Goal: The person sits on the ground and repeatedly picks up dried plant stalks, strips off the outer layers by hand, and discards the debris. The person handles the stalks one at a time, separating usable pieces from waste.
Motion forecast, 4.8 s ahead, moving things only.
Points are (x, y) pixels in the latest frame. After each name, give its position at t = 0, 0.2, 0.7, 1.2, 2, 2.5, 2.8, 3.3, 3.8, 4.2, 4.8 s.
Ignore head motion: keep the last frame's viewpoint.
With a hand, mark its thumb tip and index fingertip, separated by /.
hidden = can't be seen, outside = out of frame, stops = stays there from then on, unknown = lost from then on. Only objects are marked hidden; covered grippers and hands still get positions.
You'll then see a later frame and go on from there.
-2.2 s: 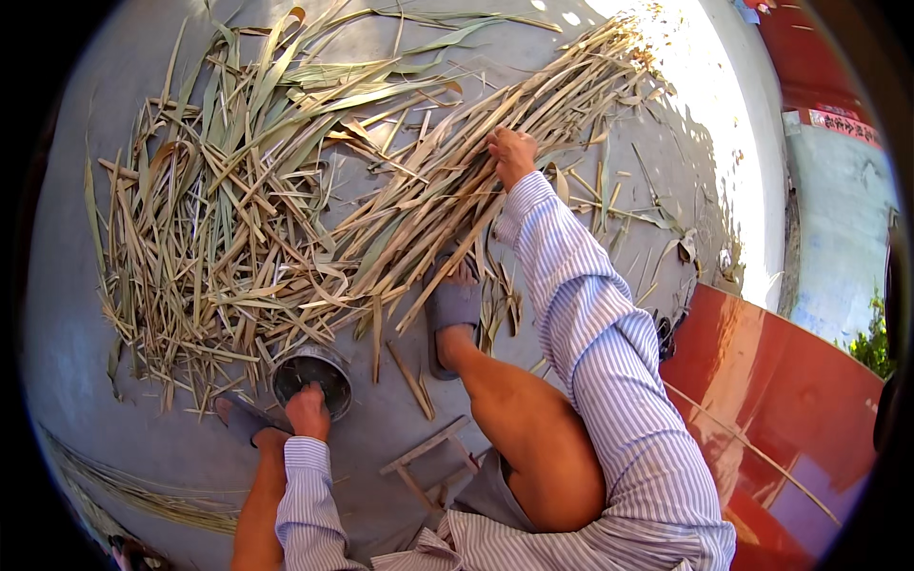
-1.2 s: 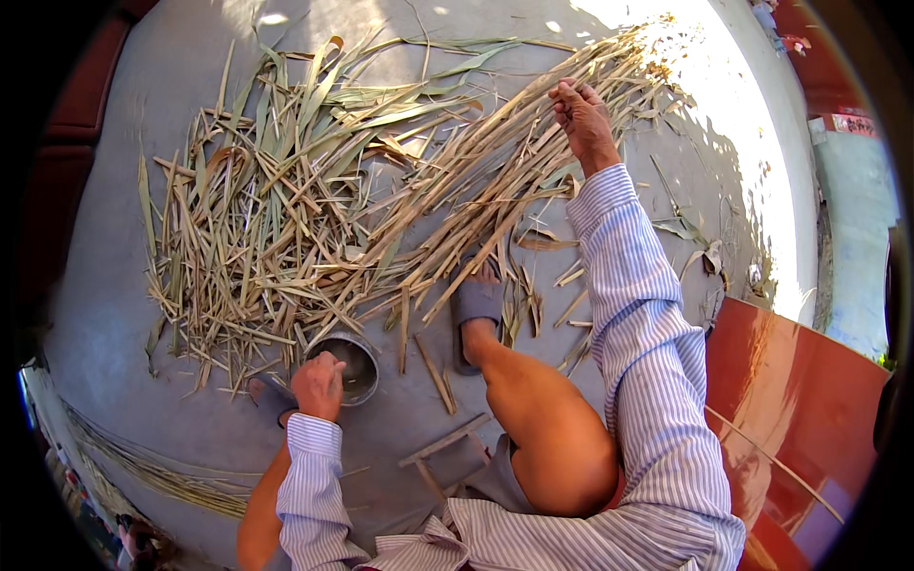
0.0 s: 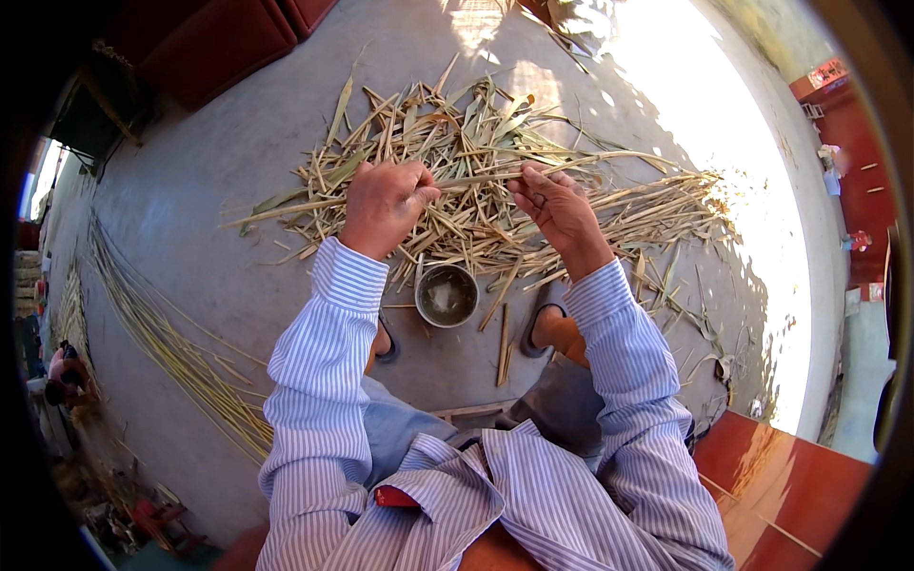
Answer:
thin dried reed stalk: (464, 181) (461, 169) (467, 161) (478, 143) (465, 151) (490, 149) (528, 136) (573, 151) (514, 145) (470, 161) (457, 177)
left hand: (438, 192)/(429, 186) (431, 181)/(423, 175) (332, 131)/(312, 133) (366, 160)/(358, 154) (446, 157)/(440, 145) (453, 145)/(436, 118) (404, 132)/(393, 131) (460, 158)/(439, 155) (360, 157)/(343, 155) (433, 173)/(423, 167) (417, 160)/(410, 165)
right hand: (532, 167)/(524, 166) (523, 164)/(515, 161) (534, 158)/(525, 158) (556, 135)/(550, 137) (527, 148)/(516, 153) (522, 143)/(515, 149) (586, 138)/(579, 139) (651, 148)/(644, 147) (634, 146)/(621, 149) (562, 142)/(553, 147) (512, 160)/(506, 162)

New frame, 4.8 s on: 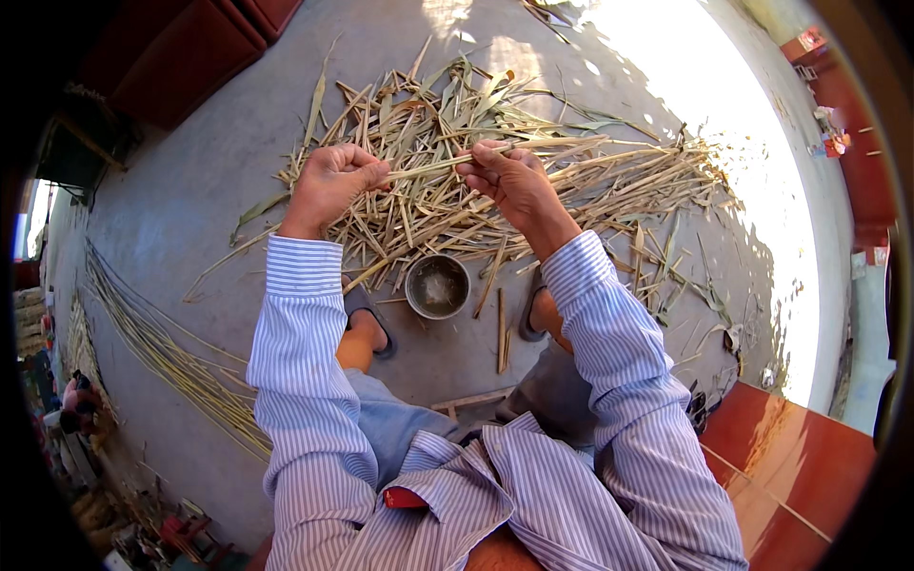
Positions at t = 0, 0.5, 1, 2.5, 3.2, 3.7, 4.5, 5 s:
thin dried reed stalk: (424, 170) (433, 156) (472, 134) (511, 132) (475, 124) (512, 128) (469, 130) (492, 131)
left hand: (379, 159)/(374, 164) (392, 174)/(379, 171) (324, 172)/(300, 178) (305, 196)/(304, 192) (427, 136)/(420, 131) (381, 123)/(358, 110) (435, 148)/(425, 143) (355, 109)/(330, 98)
right hand: (481, 145)/(476, 147) (507, 132)/(502, 134) (540, 119)/(533, 124) (721, 112)/(711, 98) (552, 114)/(541, 117) (559, 115)/(550, 118) (520, 114)/(510, 115) (525, 121)/(515, 120)

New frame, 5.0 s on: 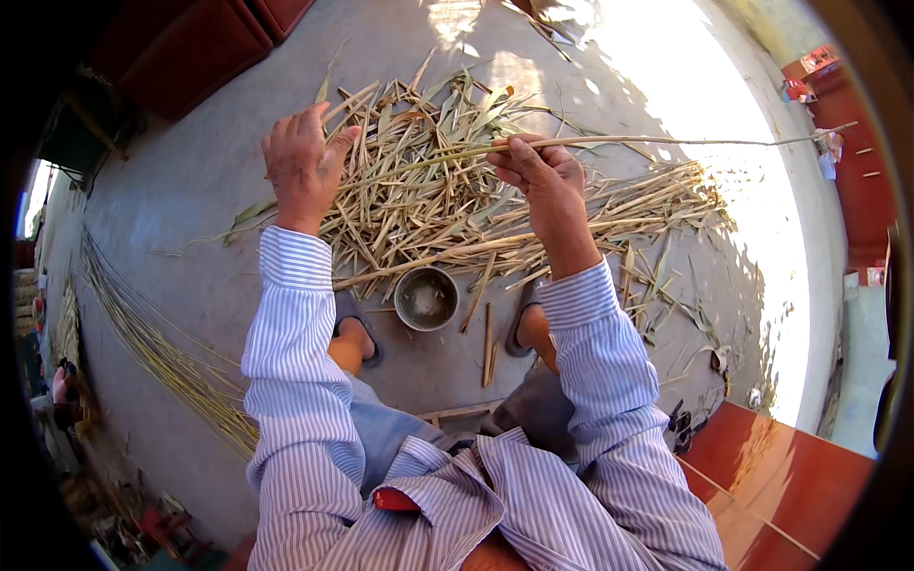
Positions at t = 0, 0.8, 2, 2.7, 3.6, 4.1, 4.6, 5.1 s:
thin dried reed stalk: (486, 148) (472, 143) (471, 138) (478, 145) (469, 150) (462, 148) (470, 154) (415, 155)
left hand: (353, 120)/(330, 108) (444, 155)/(438, 141) (341, 120)/(322, 112) (418, 150)/(411, 141) (399, 128)/(394, 128) (393, 154)/(375, 140) (355, 147)/(338, 149) (352, 168)/(343, 161)
right hand: (519, 140)/(509, 138) (511, 132)/(503, 133) (556, 131)/(547, 134) (504, 135)/(495, 137) (505, 137)/(496, 144) (520, 133)/(511, 139) (511, 136)/(504, 139) (527, 126)/(517, 138)

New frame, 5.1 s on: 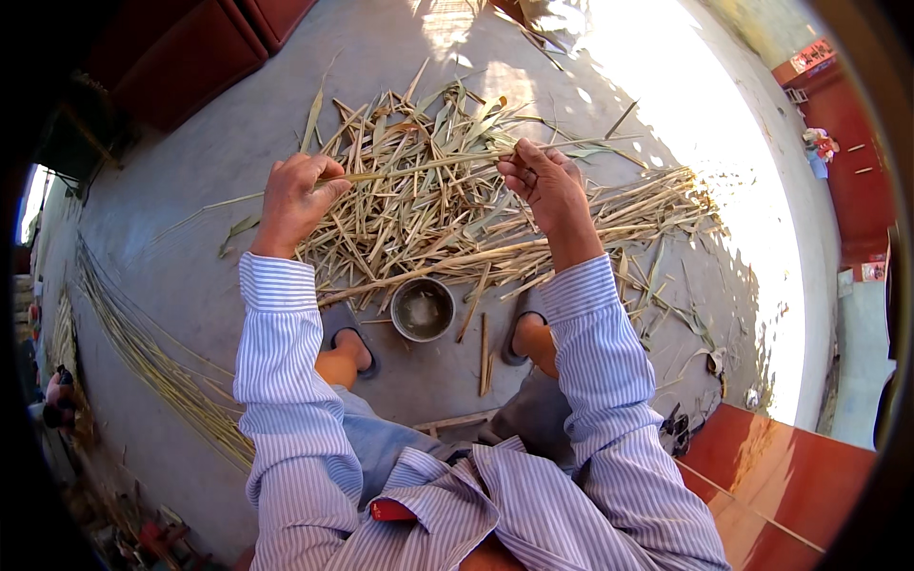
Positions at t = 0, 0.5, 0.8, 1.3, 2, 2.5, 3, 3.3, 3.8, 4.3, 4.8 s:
thin dried reed stalk: (414, 168) (432, 169) (435, 168) (433, 180) (405, 166) (410, 168) (401, 172) (408, 164) (400, 191) (373, 193) (376, 199)
left hand: (353, 180)/(344, 174) (430, 178)/(420, 173) (426, 173)/(419, 166) (429, 183)/(425, 182) (320, 119)/(319, 123) (386, 177)/(373, 163) (361, 183)/(346, 171) (384, 176)/(373, 173) (438, 183)/(427, 173) (305, 137)/(288, 133) (405, 184)/(400, 189)
right hand: (523, 139)/(513, 150) (479, 151)/(467, 158) (473, 152)/(461, 165) (464, 158)/(456, 170) (479, 151)/(470, 167) (497, 145)/(486, 163) (493, 144)/(483, 161) (500, 141)/(492, 151) (472, 151)/(470, 158) (501, 147)/(501, 151) (500, 150)/(499, 148)

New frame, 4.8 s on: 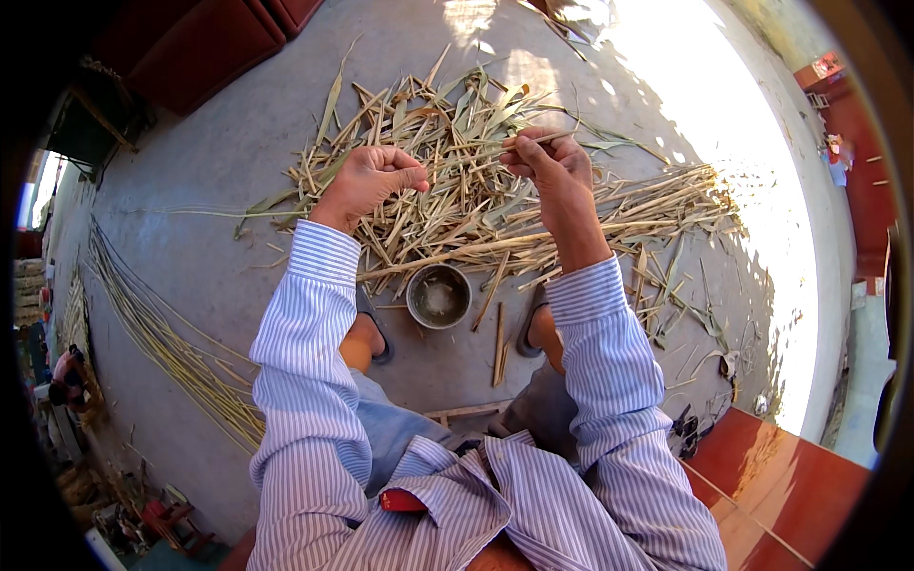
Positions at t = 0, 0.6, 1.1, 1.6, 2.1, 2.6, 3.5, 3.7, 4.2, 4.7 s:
thin dried reed stalk: (393, 181) (352, 206) (300, 217) (201, 273) (207, 365) hidden hidden hidden hidden hidden
thick dried reed stalk: (514, 241) (514, 241) (514, 241) (514, 241) (514, 241) (514, 241) (548, 247) (514, 224) (480, 137) (490, 132)
left hand: (424, 167)/(418, 173) (445, 177)/(434, 173) (421, 177)/(409, 178) (295, 248)/(284, 248) (234, 364)/(234, 361) (275, 386)/(276, 378) (358, 278)/(359, 271) (366, 233)/(365, 222) (319, 196)/(304, 181) (400, 157)/(369, 121)
right hand: (523, 135)/(521, 133) (521, 133)/(515, 134) (542, 122)/(537, 144) (643, 143)/(638, 151) (647, 164)/(642, 168) (676, 279)/(673, 280) (545, 231)/(542, 238) (565, 203)/(557, 207) (663, 145)/(654, 151) (641, 149)/(631, 155)

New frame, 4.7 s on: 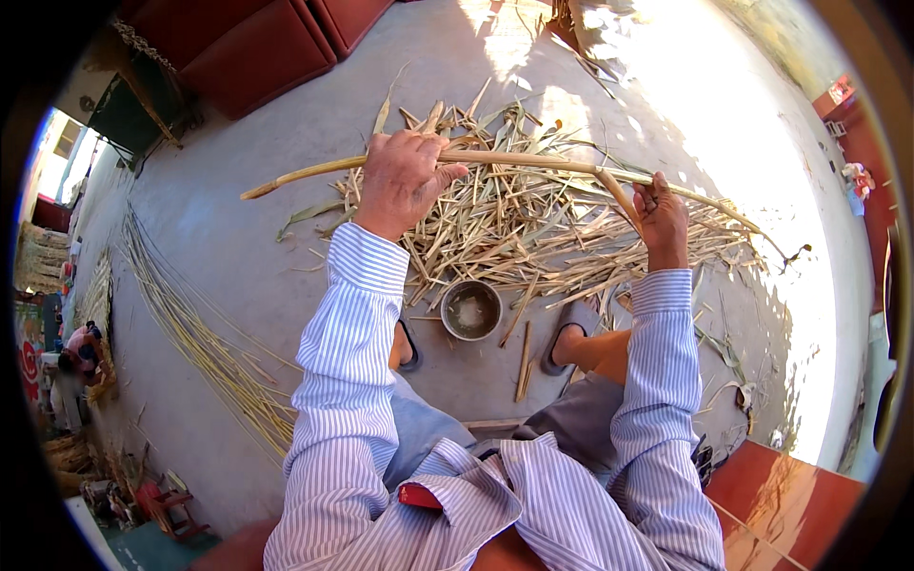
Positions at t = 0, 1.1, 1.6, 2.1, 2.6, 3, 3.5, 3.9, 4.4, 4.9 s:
thick dried reed stalk: (528, 160) (562, 172) (549, 169) (560, 163) (548, 177) (554, 183) (549, 163) (562, 165) (553, 179) (555, 173)
left hand: (460, 166)/(434, 135) (527, 192)/(521, 156) (418, 103)/(403, 100) (435, 180)/(421, 176) (481, 180)/(473, 182) (423, 150)/(406, 149) (438, 175)/(431, 170) (481, 181)/(475, 169) (451, 124)/(428, 113) (495, 184)/(483, 181)
right hand: (659, 174)/(650, 180) (600, 149)/(593, 157) (583, 147)/(578, 166) (615, 145)/(605, 154) (606, 154)/(591, 161) (607, 156)/(594, 159) (610, 152)/(601, 148) (602, 148)/(589, 148) (620, 152)/(609, 154) (608, 148)/(596, 149)

